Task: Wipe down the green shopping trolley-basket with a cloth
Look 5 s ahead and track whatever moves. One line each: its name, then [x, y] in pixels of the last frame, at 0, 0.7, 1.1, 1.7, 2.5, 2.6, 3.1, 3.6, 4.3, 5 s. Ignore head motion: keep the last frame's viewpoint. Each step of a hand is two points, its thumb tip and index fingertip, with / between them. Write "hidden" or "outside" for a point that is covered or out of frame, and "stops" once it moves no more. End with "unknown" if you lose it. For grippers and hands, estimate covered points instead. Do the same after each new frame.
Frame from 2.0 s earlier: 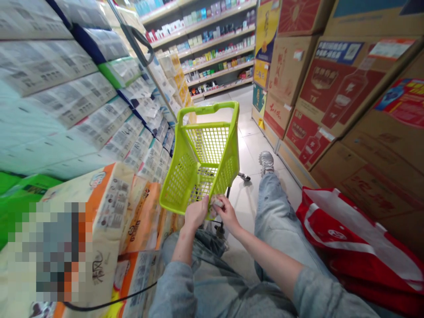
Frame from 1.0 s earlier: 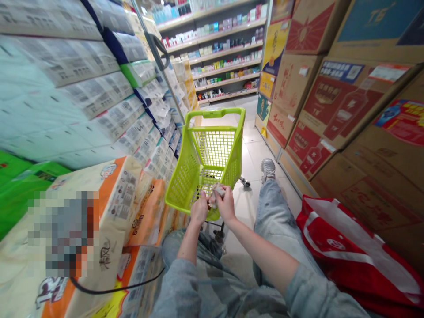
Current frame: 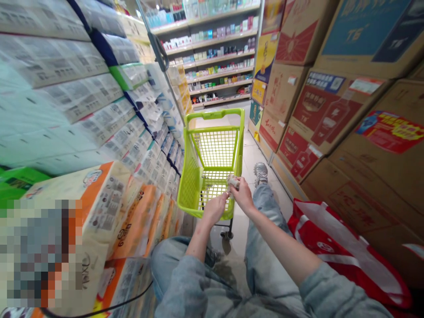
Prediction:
green shopping trolley-basket: [214, 166] [214, 166] [214, 165] [213, 163] [205, 165] stops
crumpled greyish-white cloth: [233, 183] [236, 165] [238, 190] [242, 192] [235, 205] [235, 205] [240, 198] [243, 198] [247, 190] [243, 186]
left hand: [223, 193]/[225, 200] [215, 200]/[210, 210] [217, 195]/[214, 205] [221, 191]/[218, 201] [218, 192]/[214, 203] [218, 192]/[215, 202] [222, 190]/[218, 201] [208, 193]/[206, 200] [217, 194]/[213, 203] [218, 194]/[214, 203]
right hand: [232, 186]/[234, 182] [234, 165]/[236, 163] [236, 191]/[238, 189] [241, 193]/[243, 190] [235, 207]/[235, 205] [236, 203]/[236, 203] [237, 199]/[240, 196] [240, 198]/[242, 196] [246, 188]/[248, 189] [242, 191]/[237, 187]

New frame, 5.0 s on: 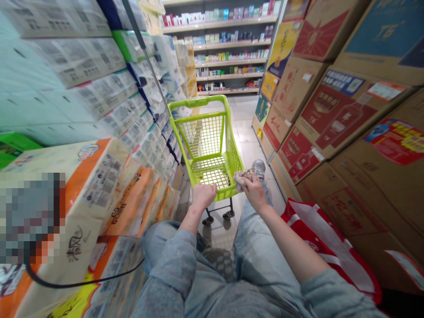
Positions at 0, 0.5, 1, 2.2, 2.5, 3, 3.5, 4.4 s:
crumpled greyish-white cloth: [242, 179] [240, 178] [217, 186] [225, 186] [227, 185] [241, 177] [247, 180] [245, 159]
left hand: [216, 184]/[211, 192] [202, 183]/[204, 180] [205, 185]/[207, 176] [203, 186]/[192, 172] [204, 185]/[192, 172] [202, 186]/[191, 172] [207, 189]/[195, 175] [212, 196]/[200, 181]
right hand: [240, 184]/[236, 180] [240, 182]/[238, 181] [217, 192]/[212, 190] [222, 193]/[220, 186] [229, 190]/[224, 185] [237, 184]/[234, 179] [245, 184]/[242, 178] [248, 159]/[248, 159]

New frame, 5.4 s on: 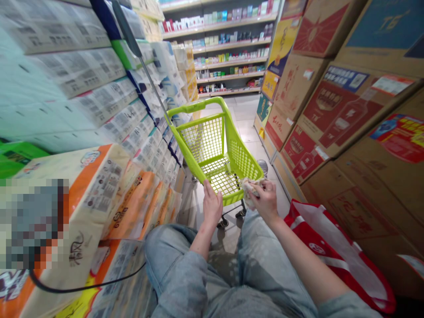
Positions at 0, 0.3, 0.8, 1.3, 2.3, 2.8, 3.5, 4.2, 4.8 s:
crumpled greyish-white cloth: [250, 188] [235, 188] [226, 194] [225, 191] [227, 192] [267, 170] [234, 201] [251, 182] [268, 171]
left hand: [219, 192]/[207, 180] [212, 189]/[209, 179] [210, 195]/[210, 180] [210, 198]/[212, 179] [216, 189]/[219, 184] [218, 189]/[219, 183] [219, 187]/[220, 182] [222, 186]/[222, 181] [226, 183]/[232, 172]
right hand: [249, 191]/[248, 185] [232, 192]/[231, 185] [229, 199]/[226, 190] [221, 192]/[223, 190] [231, 196]/[228, 191] [267, 174]/[264, 172] [239, 196]/[237, 192] [243, 181]/[250, 179] [260, 175]/[263, 171]

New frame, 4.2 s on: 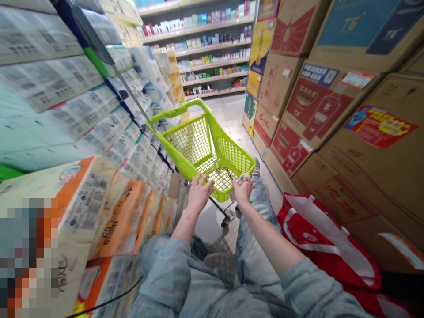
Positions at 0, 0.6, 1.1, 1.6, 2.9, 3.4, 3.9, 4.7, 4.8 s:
green shopping trolley-basket: [204, 155] [203, 157] [201, 161] [198, 166] [194, 167] [195, 168] [194, 167] [191, 170] [190, 170]
crumpled greyish-white cloth: [242, 181] [258, 168] [264, 165] [257, 183] [249, 187] [252, 184] [254, 181] [225, 177] [212, 180]
left hand: [214, 187]/[214, 183] [218, 184]/[223, 173] [216, 177]/[215, 175] [220, 180]/[219, 178] [218, 180]/[218, 178] [218, 181]/[218, 179] [216, 181]/[217, 177] [184, 182]/[179, 183] [184, 182]/[180, 183]
right hand: [234, 180]/[241, 178] [251, 173]/[253, 168] [258, 166]/[259, 164] [264, 177]/[259, 179] [255, 184]/[258, 179] unknown

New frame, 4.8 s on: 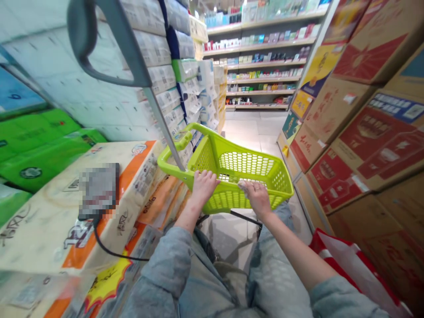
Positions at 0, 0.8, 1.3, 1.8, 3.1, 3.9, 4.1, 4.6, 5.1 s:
crumpled greyish-white cloth: [243, 186] [223, 182] [245, 186] [218, 179] [272, 190] [234, 179] [245, 181] [249, 177] [219, 172]
left hand: [219, 181]/[214, 181] [209, 176]/[205, 177] [208, 176]/[205, 177] [209, 176]/[206, 177] [211, 175]/[208, 178] [211, 176]/[209, 173] [209, 178]/[212, 171] [197, 169]/[196, 169] [202, 168]/[199, 169]
right hand: [247, 189]/[245, 181] [227, 184]/[226, 179] [247, 189]/[246, 184] [223, 186]/[220, 175] [275, 195]/[268, 189] [238, 184]/[234, 176] [249, 184]/[245, 180] [252, 179]/[247, 175] [219, 184]/[219, 170]

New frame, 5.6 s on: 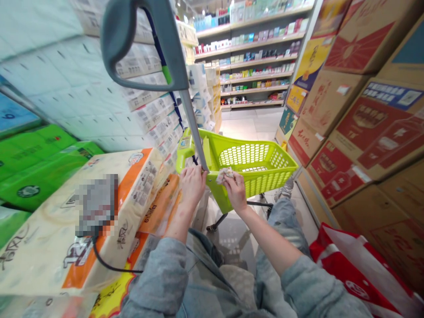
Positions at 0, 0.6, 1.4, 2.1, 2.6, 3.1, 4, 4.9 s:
crumpled greyish-white cloth: [225, 176] [224, 183] [249, 182] [233, 195] [226, 192] [222, 186] [227, 172] [236, 171]
left hand: [205, 172]/[203, 171] [207, 171]/[207, 171] [211, 171]/[209, 169] [214, 171]/[212, 168] stops
right hand: [226, 181]/[221, 176] [228, 186]/[224, 184] [252, 181]/[250, 179] [235, 192]/[233, 190] [225, 191]/[228, 192] [223, 190]/[224, 186] [230, 179]/[227, 171] [241, 174]/[235, 168]

